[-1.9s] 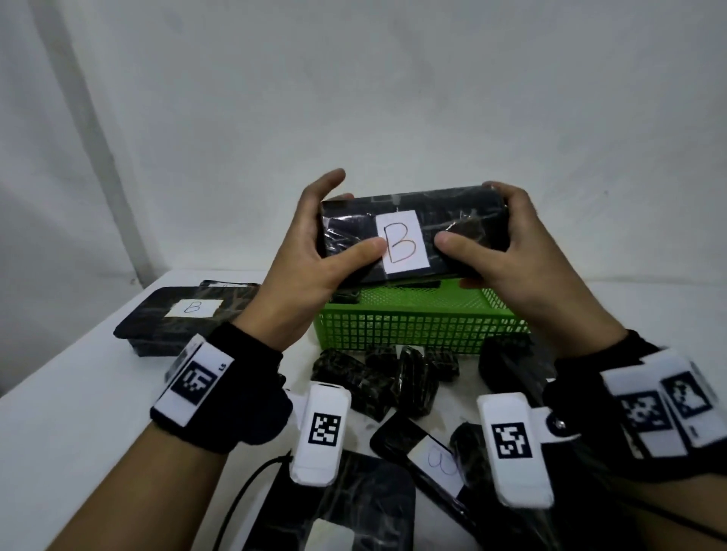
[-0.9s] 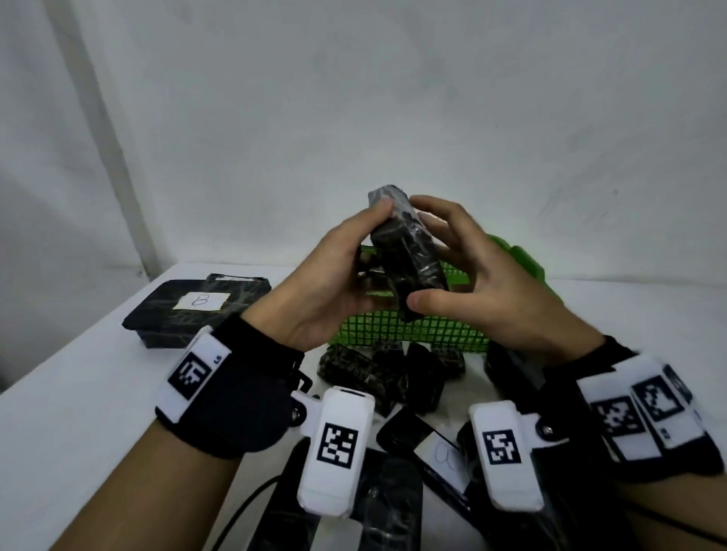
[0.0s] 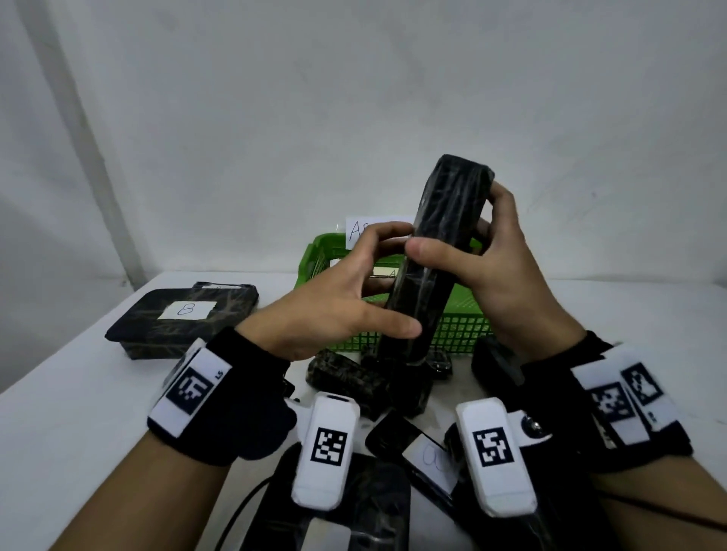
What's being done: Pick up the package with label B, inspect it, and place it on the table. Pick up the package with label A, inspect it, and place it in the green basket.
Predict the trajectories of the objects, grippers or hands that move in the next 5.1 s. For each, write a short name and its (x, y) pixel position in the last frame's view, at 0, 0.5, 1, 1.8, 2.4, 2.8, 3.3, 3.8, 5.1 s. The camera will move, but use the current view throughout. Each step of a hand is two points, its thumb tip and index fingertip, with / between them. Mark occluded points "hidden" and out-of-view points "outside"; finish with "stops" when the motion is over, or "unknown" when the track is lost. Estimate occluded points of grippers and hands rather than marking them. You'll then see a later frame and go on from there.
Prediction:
black wrapped box labeled B: (438, 257) (402, 233) (377, 247) (355, 278) (143, 305) (122, 372) (126, 377) stops
small oblong black package labeled A: (349, 379) (349, 379) (349, 379) (349, 379) (349, 379) (352, 382) (357, 385) (361, 388) (393, 242)
left hand: (426, 328)/(424, 228) (389, 325)/(395, 223) (384, 280)/(377, 208) (324, 237)/(333, 225) (112, 278)/(122, 288) (108, 371)/(95, 351) (178, 360)/(167, 336) (358, 391)/(348, 371) (363, 243)/(360, 229)
right hand: (403, 252)/(458, 175) (435, 188)/(413, 171) (370, 261)/(390, 205) (390, 339)/(385, 189) (184, 341)/(206, 260) (180, 395)/(180, 342) (200, 388)/(211, 349) (398, 387)/(401, 359) (412, 238)/(411, 228)

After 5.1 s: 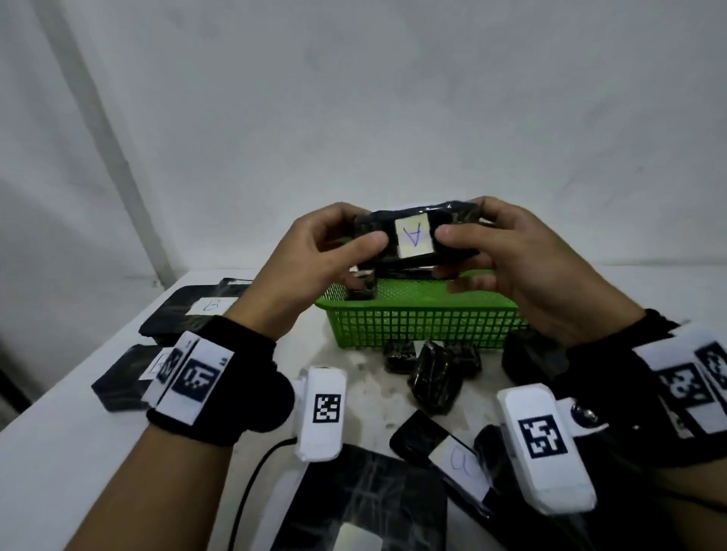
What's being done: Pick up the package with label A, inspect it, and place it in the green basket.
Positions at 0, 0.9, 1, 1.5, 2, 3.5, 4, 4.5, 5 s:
small oblong black package labeled A: (416, 235) (447, 226) (441, 240) (439, 249) (440, 245) (439, 265) (439, 264) (439, 250) (440, 248)
left hand: (383, 239)/(380, 224) (423, 254)/(407, 229) (429, 243)/(422, 230) (420, 252)/(420, 265) (426, 233)/(425, 242) (425, 255)/(421, 241) (426, 264)/(419, 257) (424, 251)/(418, 237) (439, 267)/(424, 227)
right hand: (436, 231)/(435, 220) (467, 249)/(461, 226) (459, 258)/(456, 236) (442, 252)/(445, 253) (439, 247)/(452, 234) (444, 263)/(442, 247) (442, 263)/(445, 248) (453, 256)/(446, 220) (448, 259)/(454, 222)

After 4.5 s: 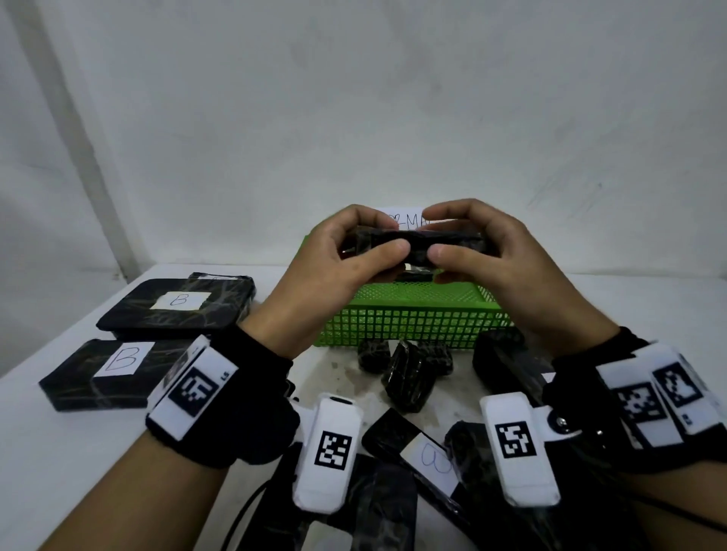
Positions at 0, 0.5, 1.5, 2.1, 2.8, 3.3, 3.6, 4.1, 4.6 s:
small oblong black package labeled A: (416, 249) (417, 247) (429, 244) (450, 250) (428, 265) (462, 241) (422, 267) (415, 258) (416, 292)
left hand: (402, 247)/(397, 234) (416, 263)/(403, 224) (383, 236)/(409, 224) (402, 216)/(434, 230) (421, 287)/(415, 242) (433, 275)/(423, 261) (403, 282)/(403, 256) (385, 273)/(380, 247) (383, 256)/(404, 225)
right hand: (430, 253)/(424, 218) (425, 256)/(432, 220) (444, 240)/(449, 219) (448, 265)/(441, 214) (432, 260)/(425, 217) (458, 238)/(456, 197) (439, 246)/(404, 224) (433, 262)/(409, 227) (415, 282)/(401, 256)

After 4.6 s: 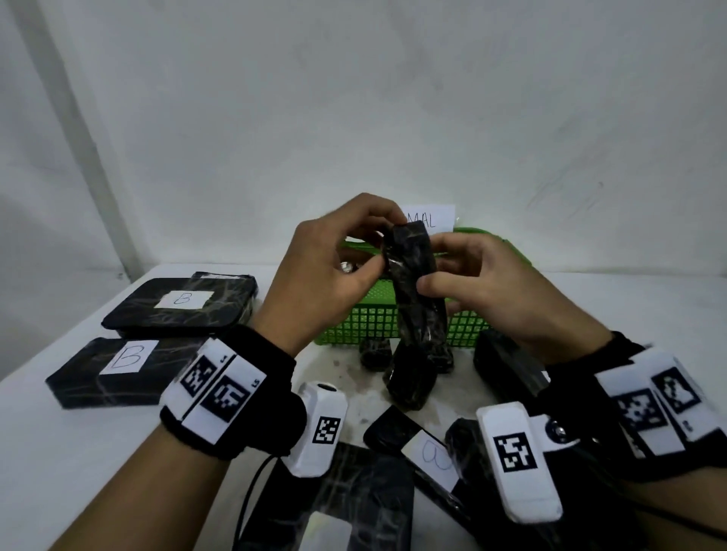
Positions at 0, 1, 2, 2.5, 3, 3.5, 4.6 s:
small oblong black package labeled A: (416, 291) (426, 266) (429, 176) (392, 255) (381, 268) (383, 275) (383, 275)
left hand: (383, 256)/(404, 224) (419, 295)/(415, 256) (358, 169)/(364, 158) (351, 196)/(362, 200) (352, 214)/(360, 218) (350, 179)/(360, 186) (329, 450)/(344, 400)
right hand: (414, 281)/(401, 255) (431, 254)/(424, 249) (436, 186)/(433, 159) (393, 259)/(392, 245) (380, 278)/(382, 267) (384, 205)/(389, 202) outside

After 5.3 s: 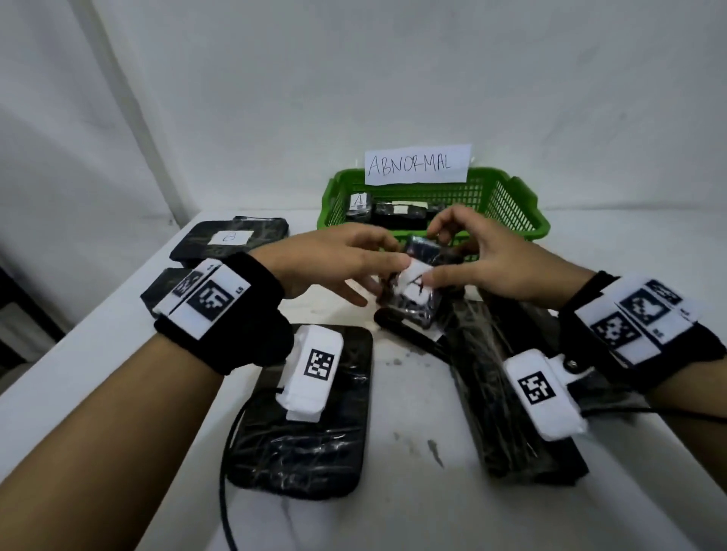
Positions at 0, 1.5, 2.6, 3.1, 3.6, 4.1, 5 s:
square black package labeled A: (419, 282) (413, 184) (406, 191) (403, 187) (412, 187) (400, 191) (404, 187)
left hand: (406, 262)/(403, 264) (397, 188)/(394, 173) (393, 193)/(381, 171) (393, 169)/(385, 158) (408, 193)/(395, 153) (388, 196)/(383, 172) (386, 184)/(384, 163)
right hand: (418, 280)/(427, 237) (419, 180)/(416, 165) (412, 188)/(411, 160) (409, 191)/(415, 149) (413, 188)/(412, 174) (408, 185)/(416, 167) (412, 185)/(422, 163)

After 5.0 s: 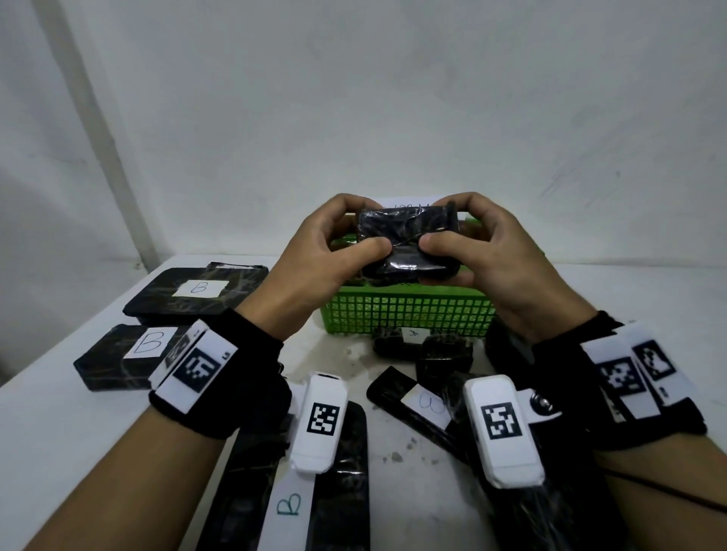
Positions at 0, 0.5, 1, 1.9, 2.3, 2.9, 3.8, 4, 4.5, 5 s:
square black package labeled A: (408, 242) (411, 248) (424, 227) (419, 242) (426, 234) (425, 236) (436, 236) (426, 242) (438, 238) (415, 253)
left hand: (386, 238)/(384, 214) (393, 251)/(384, 220) (362, 222)/(382, 202) (395, 217)/(399, 232) (408, 262)/(393, 213) (407, 255)/(392, 202) (404, 238)/(400, 211) (398, 235)/(396, 201) (413, 288)/(402, 190) (396, 261)/(388, 203)
right hand: (417, 240)/(428, 215) (424, 228)/(418, 213) (438, 206)/(435, 205) (408, 271)/(432, 188) (431, 229)/(426, 196) (451, 198)/(423, 197) (429, 229)/(437, 197) (426, 217)/(425, 188) (429, 231)/(424, 211) (404, 248)/(425, 181)

